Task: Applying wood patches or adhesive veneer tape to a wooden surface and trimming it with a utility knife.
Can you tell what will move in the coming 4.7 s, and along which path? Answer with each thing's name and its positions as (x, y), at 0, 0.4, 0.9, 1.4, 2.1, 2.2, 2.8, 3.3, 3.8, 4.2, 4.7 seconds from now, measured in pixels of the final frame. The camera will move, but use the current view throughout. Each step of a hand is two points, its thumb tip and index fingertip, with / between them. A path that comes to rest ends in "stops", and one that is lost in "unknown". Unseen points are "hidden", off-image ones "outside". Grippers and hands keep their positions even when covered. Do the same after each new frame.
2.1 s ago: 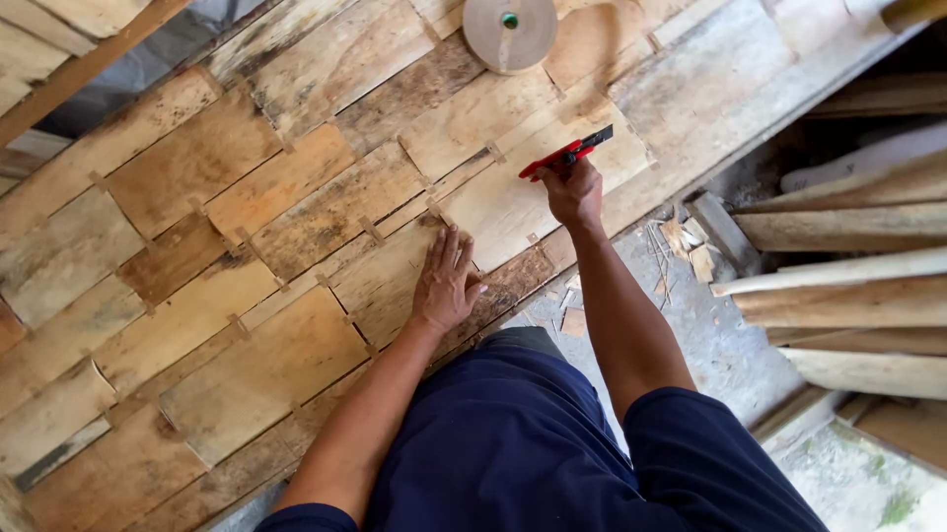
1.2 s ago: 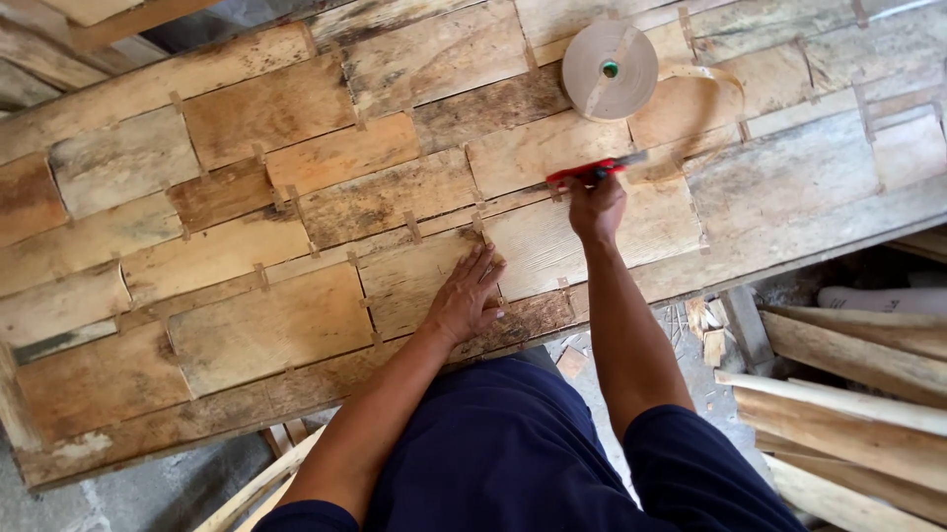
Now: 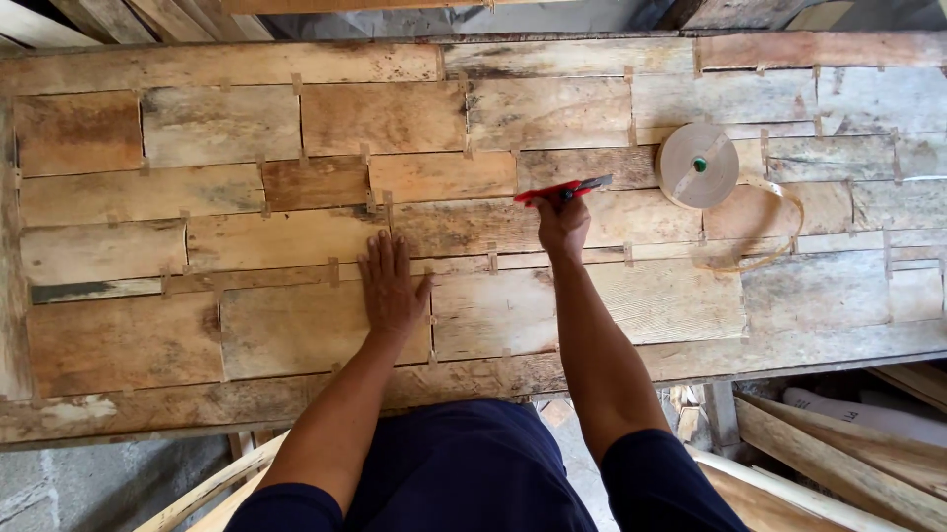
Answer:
red utility knife: (562, 189) (561, 170) (566, 170) (566, 180) (552, 163) (537, 142) (509, 105) (513, 103) (509, 104) (516, 128) (538, 130)
left hand: (433, 272)/(399, 236) (428, 265)/(395, 227) (418, 260)/(396, 226) stops
right hand: (536, 197)/(540, 194) (533, 180)/(542, 179) (537, 174)/(551, 173) (539, 188)/(548, 186) (523, 168)/(531, 167) (509, 150)/(520, 142) (483, 120)/(494, 118) (488, 115)/(500, 111) (484, 119)/(496, 116) (491, 143)/(502, 141) (514, 140)/(518, 140)

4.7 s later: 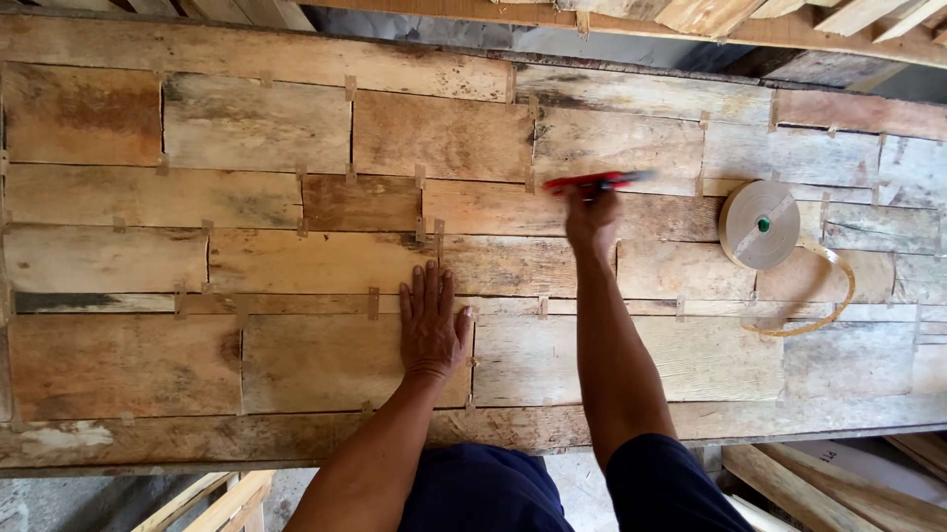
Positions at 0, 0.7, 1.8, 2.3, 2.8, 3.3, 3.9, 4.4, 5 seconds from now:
red utility knife: (596, 180) (621, 178) (541, 347) (613, 411) (713, 475) (746, 439) (773, 392) (770, 387) (783, 375)
left hand: (468, 308)/(447, 269) (468, 308)/(446, 269) (462, 305)/(449, 267) (497, 314)/(487, 278) (523, 306)/(488, 281) (703, 423)/(716, 379) (710, 406)/(726, 369) stops
right hand: (569, 187)/(573, 186) (594, 180)/(598, 180) (515, 353)/(515, 349) (589, 414)/(586, 410) (694, 477)/(692, 471) (727, 434)/(729, 431) (755, 381)/(760, 386) (745, 381)/(748, 382) (761, 370)/(761, 372)

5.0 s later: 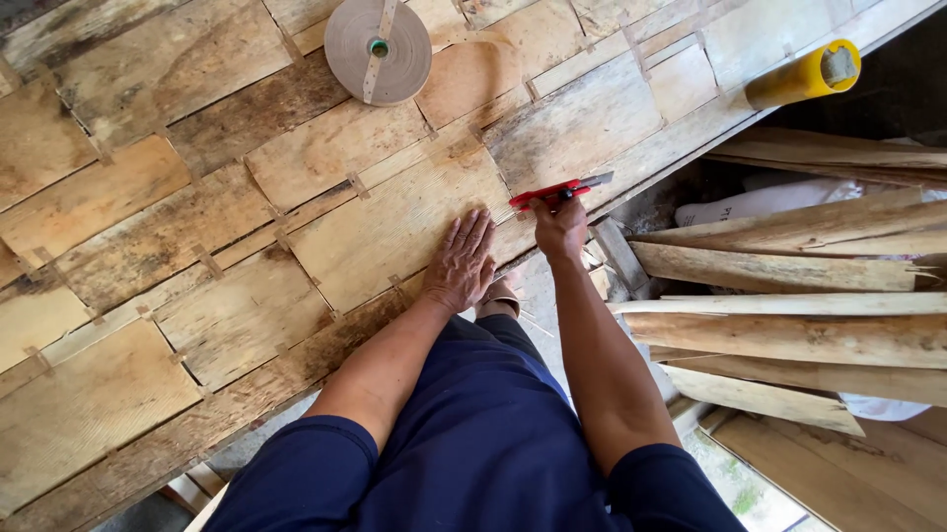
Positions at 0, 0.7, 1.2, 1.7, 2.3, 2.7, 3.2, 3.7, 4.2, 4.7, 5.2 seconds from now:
red utility knife: (558, 191) (542, 149) (577, 183) (591, 108) (566, 70) (572, 72) (570, 71) (573, 77) (573, 88) (570, 72) (574, 64)
left hand: (493, 264)/(490, 220) (498, 261)/(493, 220) (493, 174)/(478, 135) (441, 186)/(388, 162) (444, 188)/(400, 160) (445, 187)/(400, 159) (443, 186)/(397, 160) stops
right hand: (533, 199)/(542, 200) (519, 167)/(536, 165) (554, 194)/(561, 193) (565, 119)/(575, 119) (544, 92)/(557, 84) (554, 98)/(566, 88) (550, 94)/(565, 84) (551, 101)/(564, 94) (549, 105)/(562, 102) (544, 88)/(555, 88) (549, 77)/(561, 74)

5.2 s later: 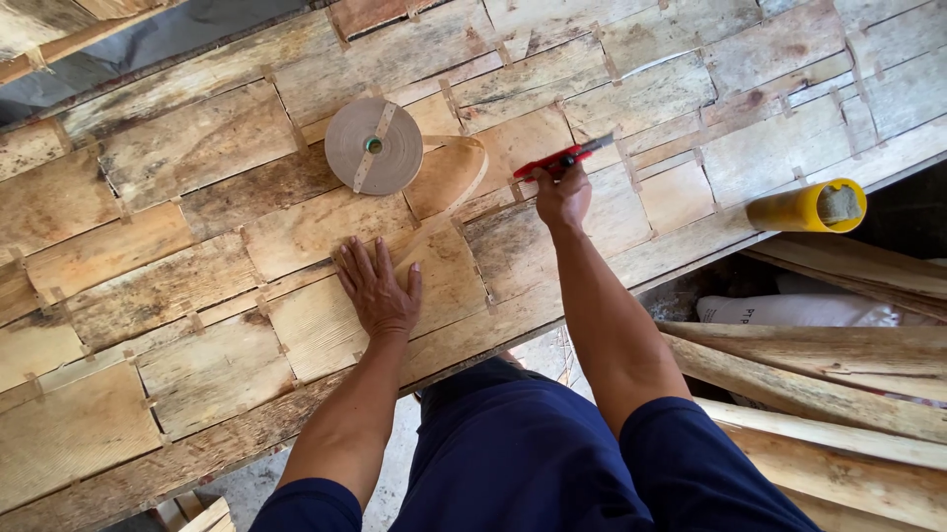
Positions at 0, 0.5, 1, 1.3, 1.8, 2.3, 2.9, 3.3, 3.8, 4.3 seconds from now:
red utility knife: (562, 158) (566, 189) (656, 200) (687, 226) (797, 267) (732, 274) (662, 302) (719, 270) (712, 234) (714, 236)
left hand: (414, 263)/(376, 235) (416, 262)/(376, 234) (415, 263)/(375, 236) (416, 261)/(375, 235) (413, 266)/(373, 241) (412, 262)/(374, 237) (423, 264)/(380, 235) (515, 312)/(493, 270) (549, 328)/(549, 278) (548, 327)/(550, 278)
right hand: (536, 169)/(549, 166) (544, 200)/(555, 198) (639, 200)/(647, 196) (659, 227)/(675, 219) (761, 264)/(771, 258) (742, 260)/(716, 262) (644, 292)/(641, 294) (712, 254)/(714, 260) (703, 222)/(699, 232) (708, 223)/(702, 234)

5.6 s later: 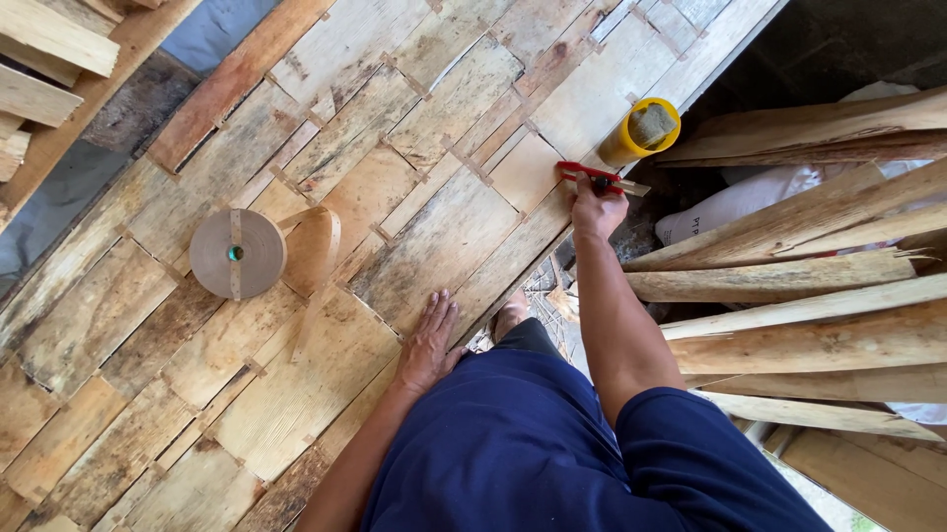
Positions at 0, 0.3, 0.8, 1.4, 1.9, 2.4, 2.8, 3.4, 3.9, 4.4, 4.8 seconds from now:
red utility knife: (598, 177) (614, 181) (611, 181) (610, 178) (600, 193) (597, 196) (593, 189) (595, 191) (590, 199) (578, 216) (573, 217)
right hand: (586, 172)/(592, 179) (591, 171)/(599, 179) (591, 175)/(600, 179) (590, 169)/(599, 177) (583, 186)/(593, 192) (584, 189)/(591, 195) (576, 185)/(587, 192) (579, 185)/(588, 191) (575, 194)/(584, 199) (566, 212)/(573, 215) (554, 216)/(560, 221)

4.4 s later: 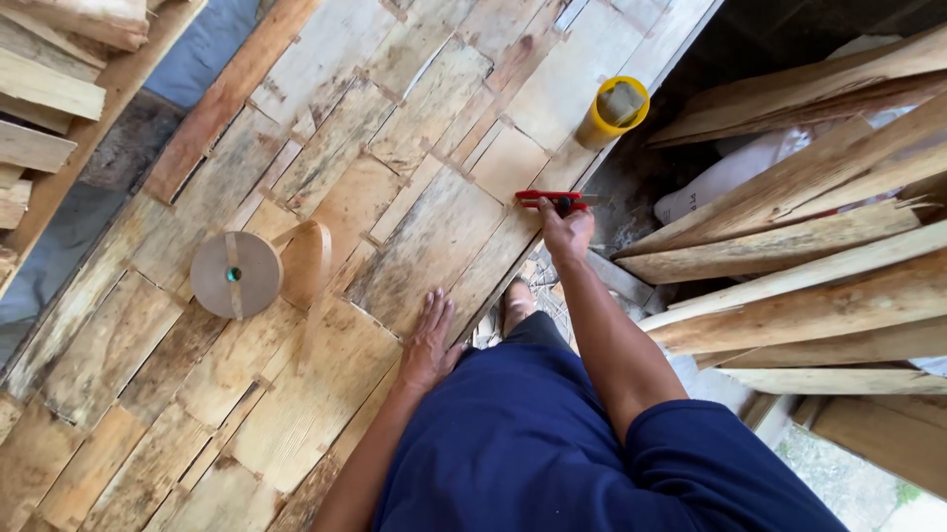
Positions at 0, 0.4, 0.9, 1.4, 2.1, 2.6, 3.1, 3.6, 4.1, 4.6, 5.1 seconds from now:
red utility knife: (558, 199) (552, 201) (538, 211) (541, 206) (557, 198) (665, 161) (647, 75) (622, 81) (584, 135) (576, 150) (577, 150)
yellow cup with sponge: (613, 112) (613, 112) (613, 112) (613, 112) (613, 112) (613, 112) (618, 90) (614, 97) (578, 147) (565, 158) (562, 158)
left hand: (465, 345)/(449, 296) (467, 345)/(450, 296) (465, 347)/(450, 297) (463, 344)/(448, 295) (469, 339)/(451, 288) (494, 323)/(464, 280) (532, 279)/(520, 234) (536, 275)/(527, 225) (534, 274)/(525, 225) (534, 271)/(524, 226) (536, 266)/(521, 230)
right hand: (545, 197)/(552, 199) (533, 203)/(540, 206) (528, 212)/(533, 213) (524, 217)/(535, 217) (543, 203)/(545, 204) (639, 176)/(634, 170) (607, 111)/(667, 38) (599, 117)/(635, 60) (562, 161)/(596, 107) (551, 185)/(582, 121) (554, 186)/(580, 121)

